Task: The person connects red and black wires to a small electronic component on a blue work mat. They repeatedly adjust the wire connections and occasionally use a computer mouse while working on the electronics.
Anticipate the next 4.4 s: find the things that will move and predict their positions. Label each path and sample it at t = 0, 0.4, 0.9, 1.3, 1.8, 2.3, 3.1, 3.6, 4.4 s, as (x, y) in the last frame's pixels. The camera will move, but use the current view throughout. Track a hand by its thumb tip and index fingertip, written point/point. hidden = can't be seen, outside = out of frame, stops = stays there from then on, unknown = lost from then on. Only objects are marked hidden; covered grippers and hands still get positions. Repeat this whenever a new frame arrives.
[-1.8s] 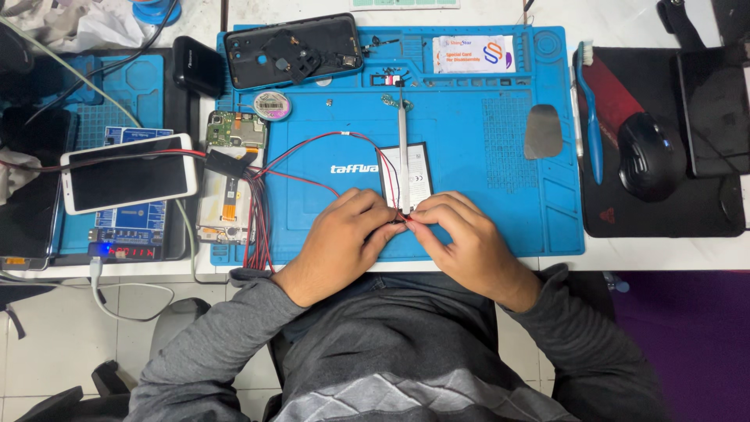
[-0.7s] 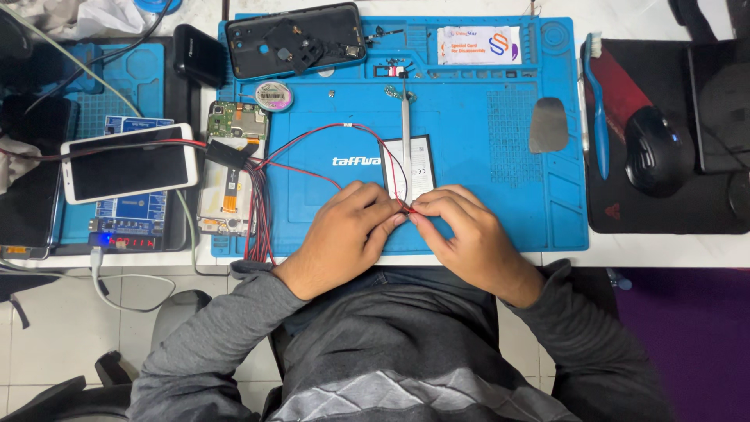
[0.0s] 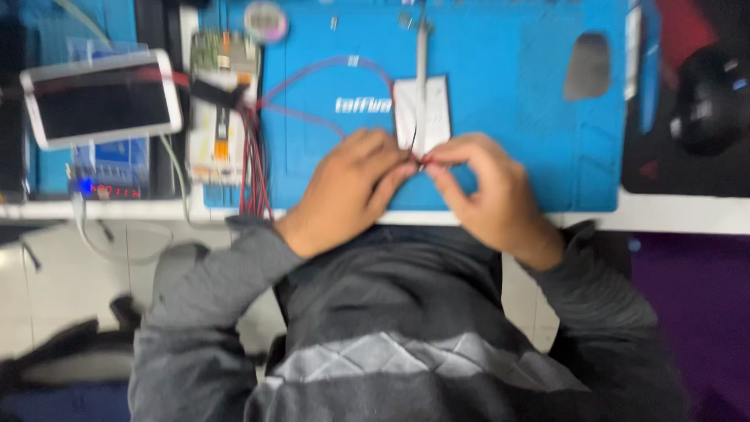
red test lead clip: (428, 161) (429, 164) (425, 169) (425, 168) (416, 169) (415, 170) (419, 167) (419, 167) (431, 164)
left hand: (412, 176)/(411, 163) (403, 166)/(398, 151) (409, 176)/(393, 165) (409, 177)/(396, 164) (407, 179)/(398, 166) (404, 179)/(393, 165) (412, 178)/(402, 166) stops
right hand: (433, 173)/(442, 161) (435, 168)/(445, 160) (432, 168)/(443, 165) (430, 170)/(439, 163) (425, 172)/(428, 163) (421, 174)/(423, 163) (426, 176)/(429, 161) (426, 176)/(427, 161) (432, 169)/(438, 155)

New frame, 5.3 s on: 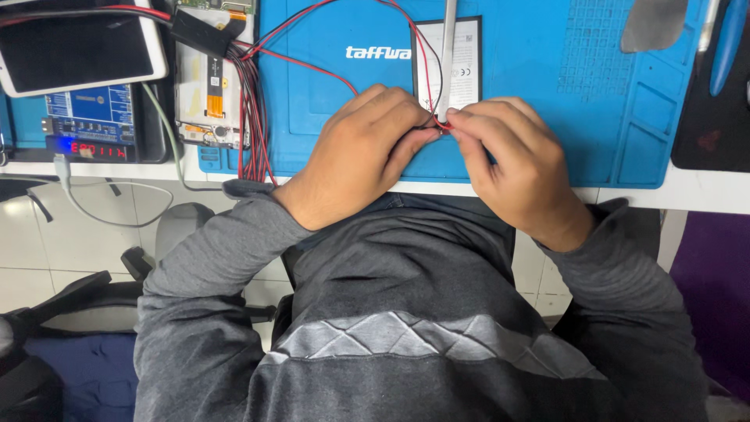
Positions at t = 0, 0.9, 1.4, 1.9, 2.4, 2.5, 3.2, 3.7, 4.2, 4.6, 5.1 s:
right hand: (457, 130)/(458, 117) (453, 136)/(458, 118) (454, 139)/(456, 120) (456, 131)/(458, 119) (455, 127)/(458, 117) (455, 127)/(457, 116) (444, 134)/(448, 124) (443, 139)/(449, 125) (445, 137)/(448, 122) (454, 138)/(458, 120) (456, 133)/(462, 119)

